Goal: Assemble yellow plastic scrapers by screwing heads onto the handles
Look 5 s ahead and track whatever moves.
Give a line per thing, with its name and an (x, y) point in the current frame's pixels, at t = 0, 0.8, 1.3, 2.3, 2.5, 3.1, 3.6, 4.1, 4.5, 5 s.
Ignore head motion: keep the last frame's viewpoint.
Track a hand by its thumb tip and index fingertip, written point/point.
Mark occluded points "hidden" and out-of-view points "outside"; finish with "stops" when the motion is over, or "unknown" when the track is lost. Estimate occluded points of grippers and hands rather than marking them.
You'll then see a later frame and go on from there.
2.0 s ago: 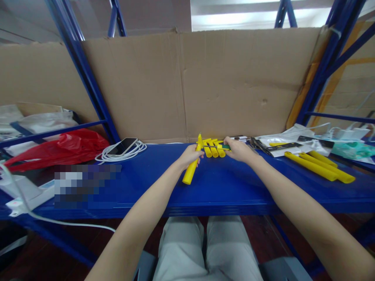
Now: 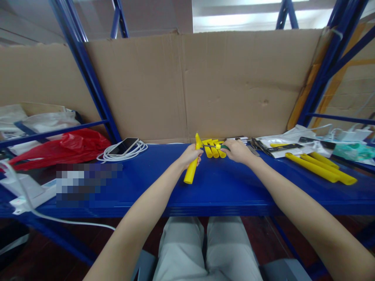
right hand: (222, 148)/(223, 147) (225, 152)/(223, 145) (225, 152)/(225, 146) (228, 152)/(227, 147) (229, 152)/(228, 146) (229, 152)/(228, 146) (229, 152)/(227, 146) stops

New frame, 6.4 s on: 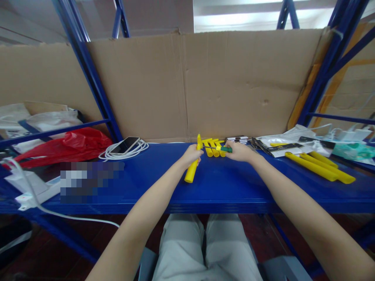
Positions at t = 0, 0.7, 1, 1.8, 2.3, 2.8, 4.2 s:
yellow plastic scraper: (195, 160) (194, 161) (195, 161) (195, 161) (194, 160) (195, 161) (202, 164)
green and yellow screwdriver: (220, 148) (221, 149) (221, 150) (221, 150) (222, 150) (217, 160) (217, 162)
left hand: (202, 153)/(204, 150) (202, 154)/(204, 151) (203, 154)/(204, 151) (203, 155)/(204, 152) (201, 154)/(204, 151) (204, 154)/(204, 149) (213, 160)/(215, 156)
right hand: (227, 153)/(225, 149) (227, 153)/(226, 151) (226, 154)/(224, 148) (226, 155)/(226, 151) (228, 154)/(227, 153) (224, 162)/(221, 159) (216, 154)/(217, 155)

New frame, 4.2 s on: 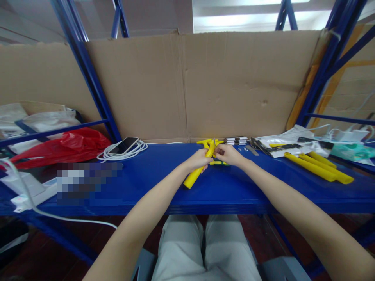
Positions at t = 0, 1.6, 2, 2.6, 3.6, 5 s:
yellow plastic scraper: (202, 165) hidden (235, 151) (193, 151) (189, 160) (191, 161)
green and yellow screwdriver: (216, 162) (216, 162) (216, 162) (216, 162) (214, 162) (217, 149)
thin metal scraper blade: (216, 146) (249, 143) (248, 145) hidden hidden hidden
right hand: (215, 154)/(216, 156) (251, 144)/(248, 146) (249, 145)/(247, 146) (244, 152)/(236, 150) (215, 164)/(214, 163) (217, 152)/(217, 149)

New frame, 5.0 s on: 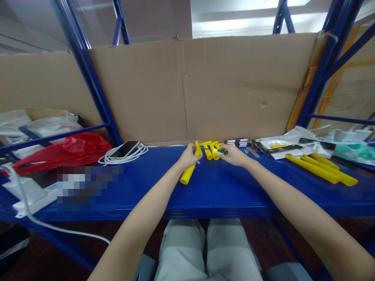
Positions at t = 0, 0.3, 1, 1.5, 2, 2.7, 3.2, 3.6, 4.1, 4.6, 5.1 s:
right hand: (217, 155)/(217, 151) (217, 154)/(217, 152) (220, 153)/(219, 150) (220, 153)/(219, 148) (222, 154)/(221, 151) (223, 154)/(223, 150) (222, 157)/(225, 155) stops

